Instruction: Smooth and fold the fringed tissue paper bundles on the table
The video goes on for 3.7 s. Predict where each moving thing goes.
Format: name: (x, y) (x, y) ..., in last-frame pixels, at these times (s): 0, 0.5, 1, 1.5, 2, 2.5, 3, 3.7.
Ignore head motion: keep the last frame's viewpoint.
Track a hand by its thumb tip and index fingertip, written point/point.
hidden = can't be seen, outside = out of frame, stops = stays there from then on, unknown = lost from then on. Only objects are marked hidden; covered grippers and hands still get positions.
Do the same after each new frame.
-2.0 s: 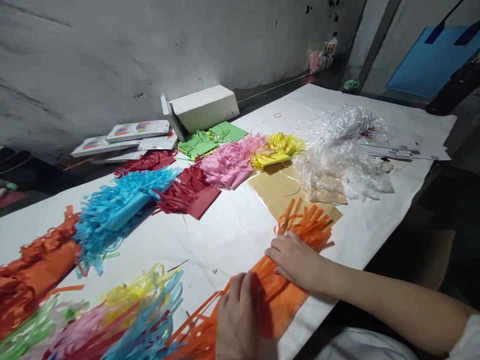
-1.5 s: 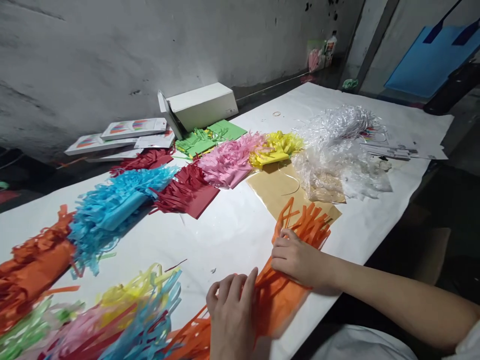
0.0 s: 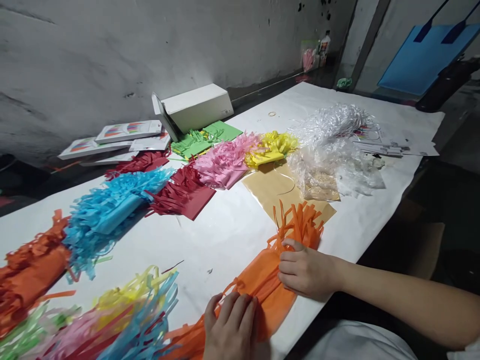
left hand: (249, 310)/(258, 301) (243, 301)/(249, 298) (242, 304)/(248, 298) (238, 301)/(243, 303) (241, 307)/(256, 295) (249, 298)/(262, 291) (245, 294)/(252, 295) (250, 285)/(258, 288)
right hand: (284, 278)/(289, 282) (277, 270)/(282, 273) (283, 268)/(281, 272) (280, 263)/(283, 270) (280, 264)/(279, 273) (269, 282)/(270, 285) (280, 261)/(282, 265) (270, 277)/(271, 283)

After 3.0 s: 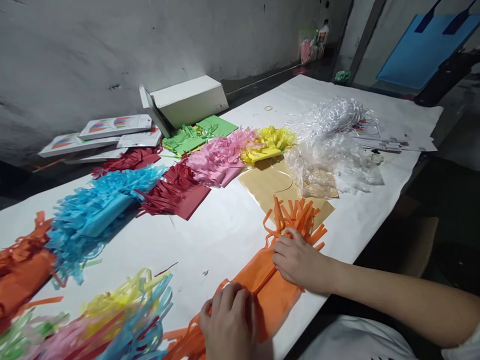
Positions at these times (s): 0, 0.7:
left hand: (243, 295)/(250, 295) (247, 286)/(256, 289)
right hand: (278, 261)/(280, 264) (268, 278)/(269, 283)

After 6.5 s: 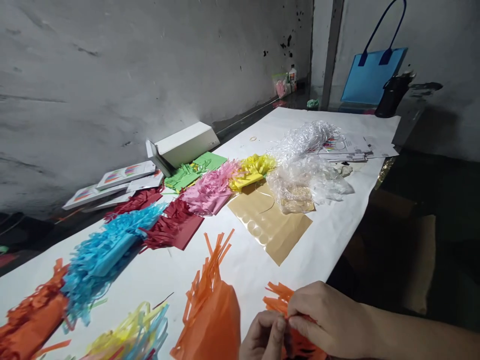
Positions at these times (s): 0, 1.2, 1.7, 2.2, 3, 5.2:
orange fringed tissue paper tassel: (291, 325) outside stops
orange fringed tissue paper sheet: (211, 320) (217, 325) (239, 319) (265, 319) (264, 315) (254, 307)
right hand: (291, 329)/(297, 333) (221, 344)/(227, 344) (237, 317)/(244, 320) (283, 326)/(278, 326) (282, 342)/(270, 319) (264, 314)/(266, 311)

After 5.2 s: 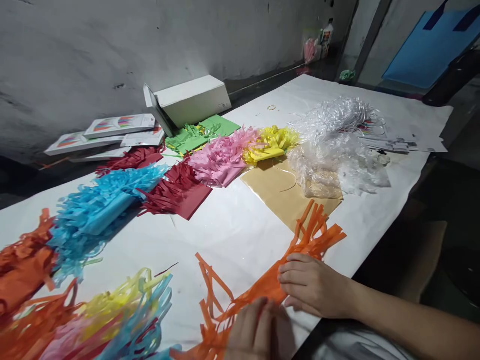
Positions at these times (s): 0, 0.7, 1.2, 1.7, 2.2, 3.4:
orange fringed tissue paper sheet: (269, 290) (273, 294) (277, 297) (278, 295) (275, 295) (274, 295)
right hand: (283, 301)/(284, 297) (287, 267)/(290, 272) (302, 276)/(298, 282) (297, 275)/(297, 285) (291, 274)/(296, 280) (290, 278)/(291, 288)

